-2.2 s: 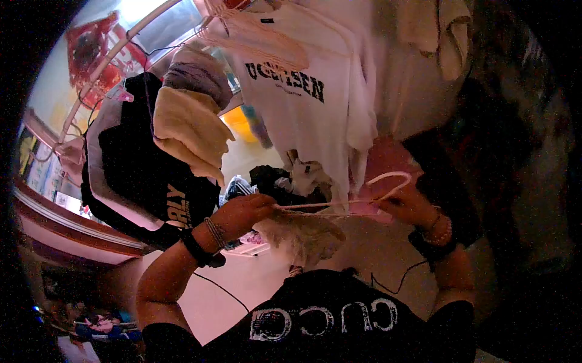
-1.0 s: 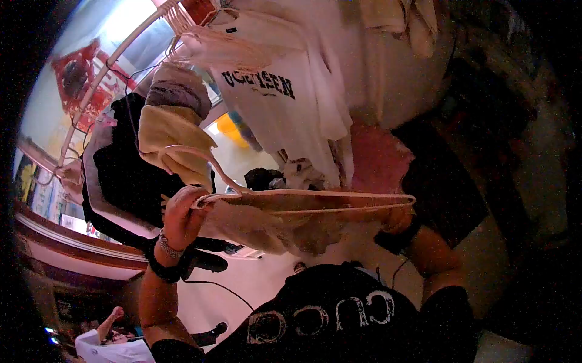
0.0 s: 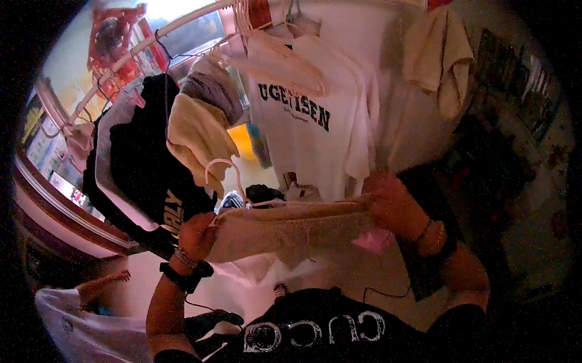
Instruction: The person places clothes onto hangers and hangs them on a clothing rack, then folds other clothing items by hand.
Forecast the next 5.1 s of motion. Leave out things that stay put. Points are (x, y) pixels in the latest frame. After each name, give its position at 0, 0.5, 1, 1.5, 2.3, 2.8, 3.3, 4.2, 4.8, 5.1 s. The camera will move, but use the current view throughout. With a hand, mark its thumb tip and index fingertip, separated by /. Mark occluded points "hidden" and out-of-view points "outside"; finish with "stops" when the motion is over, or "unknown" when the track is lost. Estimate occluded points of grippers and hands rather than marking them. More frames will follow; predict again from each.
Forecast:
cream elastic-waist shorts: (291, 234) (261, 213) (260, 197) (297, 189) (253, 120) (261, 133) (245, 130) (205, 136) stops
pale pink plastic hanger: (255, 205) (230, 169) (242, 150) (297, 122) (238, 23) outside (217, 48) hidden hidden hidden
left hand: (212, 226)/(214, 218) (184, 199)/(183, 191) (187, 185)/(185, 176) (207, 148)/(204, 148) (161, 147)/(158, 130) (189, 126)/(175, 101) (187, 125)/(178, 101) (157, 170)/(148, 153) (238, 266)/(234, 252) (250, 290)/(246, 283)
right hand: (375, 206)/(370, 198) (328, 187)/(325, 153) (309, 152)/(315, 136) (379, 176)/(376, 158) (220, 30)/(227, 32) (211, 4)/(214, 9) (195, 88)/(206, 80) (214, 176)/(215, 156) (328, 214)/(329, 209) (317, 217)/(319, 212)

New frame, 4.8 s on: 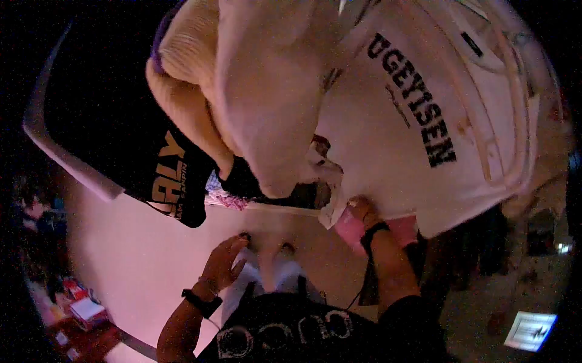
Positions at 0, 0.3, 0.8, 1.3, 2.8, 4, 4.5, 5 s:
white T-shirt with small logo: (332, 201) (324, 180) (324, 173) (321, 186) outside (385, 336) (362, 336) (300, 345)
pale pink plastic hanger: hidden hidden hidden hidden hidden (502, 76) (502, 76) (506, 40)
left hand: (244, 261)/(244, 242) (244, 280)/(240, 269) (237, 292)/(231, 285) (255, 272)/(250, 256) (402, 306)/(415, 301) (318, 210)/(317, 199) (312, 253)/(330, 239) (282, 260)/(296, 245)
right hand: (346, 207)/(349, 201) (329, 198)/(332, 192) (316, 184)/(318, 175) (336, 183)/(335, 174) (425, 323)/(451, 303) (397, 312)/(395, 301) (517, 206)/(530, 183) (515, 113)/(517, 88)

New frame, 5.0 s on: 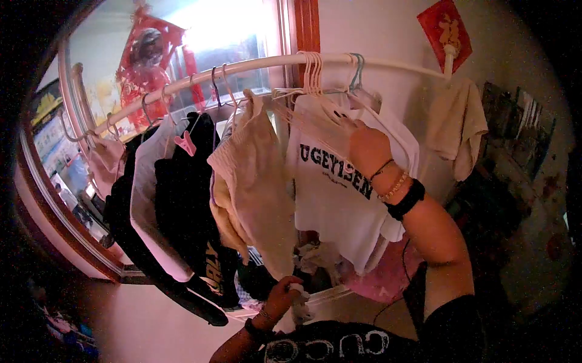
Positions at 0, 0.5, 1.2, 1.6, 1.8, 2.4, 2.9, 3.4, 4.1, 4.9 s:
white T-shirt with small logo: (305, 304) (315, 301) (329, 271) (341, 269) (344, 254) (349, 259) (377, 269) (368, 270) (366, 278) (371, 269)
pale pink plastic hanger: (327, 111) (334, 104) (388, 271) (371, 267) (371, 262) (383, 270) (385, 250) (389, 258) (340, 246) (353, 235)
left hand: (296, 292)/(300, 281) (298, 286)/(301, 277) (317, 236)/(320, 230) (343, 245)/(343, 238) (363, 260)/(363, 252) (374, 267)/(377, 258) (365, 247)/(373, 241) (365, 249)/(376, 242) (317, 247)/(324, 240) (326, 238)/(336, 232)
right hand: (354, 139)/(349, 125) (381, 147)/(380, 132) (411, 289)/(404, 283) (387, 285)/(383, 279) (378, 272)/(375, 266) (391, 283)/(387, 278) (408, 273)/(403, 267) (371, 267)/(373, 258) (406, 269)/(400, 265) (411, 272)/(409, 258)

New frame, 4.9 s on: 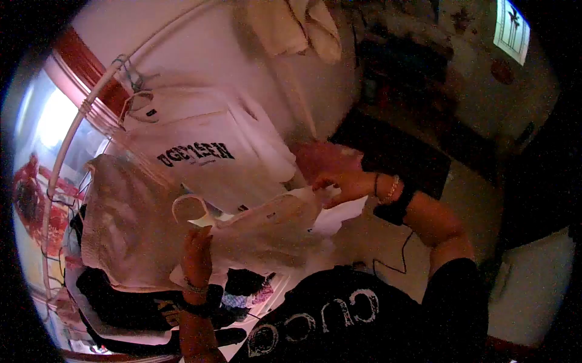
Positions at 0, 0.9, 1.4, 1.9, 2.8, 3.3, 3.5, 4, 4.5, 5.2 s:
white T-shirt with small logo: (273, 236) (241, 262) (239, 261) (249, 229) (268, 197) (250, 206) (243, 201) (246, 217) (217, 227) (204, 259)
pale pink plastic hanger: (227, 218) (197, 235) (200, 237) (214, 192) (242, 135) (210, 143) (202, 139) (182, 180) (154, 199) (180, 218)
left hand: (206, 240)/(208, 229) (173, 258)/(173, 245) (178, 257)/(177, 246) (170, 247)/(163, 241) (170, 216)/(174, 212) (152, 214)/(145, 206) (142, 219)/(144, 212) (140, 243)/(143, 239) (118, 261)/(117, 257) (135, 276)/(133, 271)
right hand: (327, 205)/(316, 189) (284, 218)/(277, 211) (287, 221)/(278, 213) (297, 164)/(291, 155) (334, 117)/(329, 109) (311, 126)/(308, 115) (301, 130)/(299, 118) (302, 154)/(295, 140) (305, 158)/(291, 141) (290, 212)/(273, 196)

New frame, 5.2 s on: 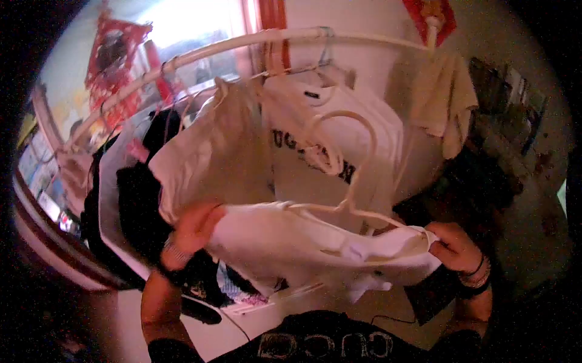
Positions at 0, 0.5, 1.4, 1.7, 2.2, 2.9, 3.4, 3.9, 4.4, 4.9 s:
white T-shirt with small logo: (314, 250) (334, 212) (257, 210) (239, 221) (245, 194) stops
pale pink plastic hanger: (347, 209) (354, 110) (203, 102) (208, 108) hidden hidden hidden hidden hidden hidden
beige shorts with dark drawstring: hidden hidden hidden hidden (306, 235) (306, 235) (306, 235) (301, 228) (299, 229) (239, 249)
left hand: (221, 219)/(220, 213) (193, 174)/(184, 153) (204, 160)/(205, 139) (205, 167)/(199, 148) (272, 267)/(274, 256) (280, 256)/(269, 240) (256, 248)/(242, 236) (244, 253)/(229, 242) (244, 251)/(228, 237) (270, 271)/(258, 253)
right hand: (426, 253)/(420, 236) (446, 211)/(424, 185) (218, 146)/(222, 140) (210, 147)/(217, 146) (344, 272)/(339, 259) (354, 254)/(349, 247) (349, 227)/(351, 215) (326, 233)/(326, 229) (327, 229)/(326, 227) (314, 227)/(304, 227)

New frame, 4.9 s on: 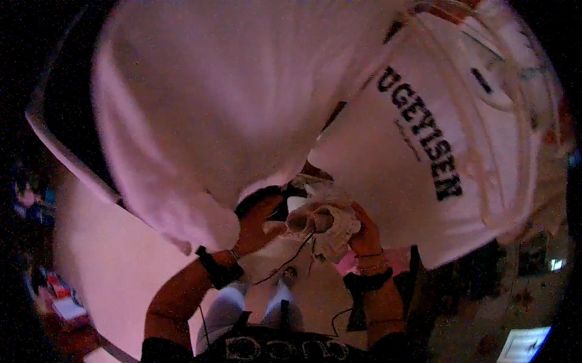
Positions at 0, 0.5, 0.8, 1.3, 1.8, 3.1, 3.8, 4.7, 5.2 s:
beige shorts with dark drawstring: (323, 227) (392, 314) outside (421, 352) (466, 341) (376, 328) (379, 318) (375, 334) (412, 306)
left hand: (282, 224)/(281, 196) (344, 277)/(356, 250) (383, 281)/(390, 261) (357, 261)/(373, 246) (429, 248)/(441, 235) (398, 287)/(389, 276) (385, 301)/(375, 289) (350, 323)/(350, 313) (351, 258)/(363, 246)
right hand: (362, 209)/(350, 200) (377, 267)/(374, 243) (375, 298)/(405, 263) (457, 276)/(457, 266) (487, 266)/(492, 257) (352, 317)/(352, 302) (354, 308)/(349, 291) (414, 316)/(419, 305) (441, 288)/(440, 282)

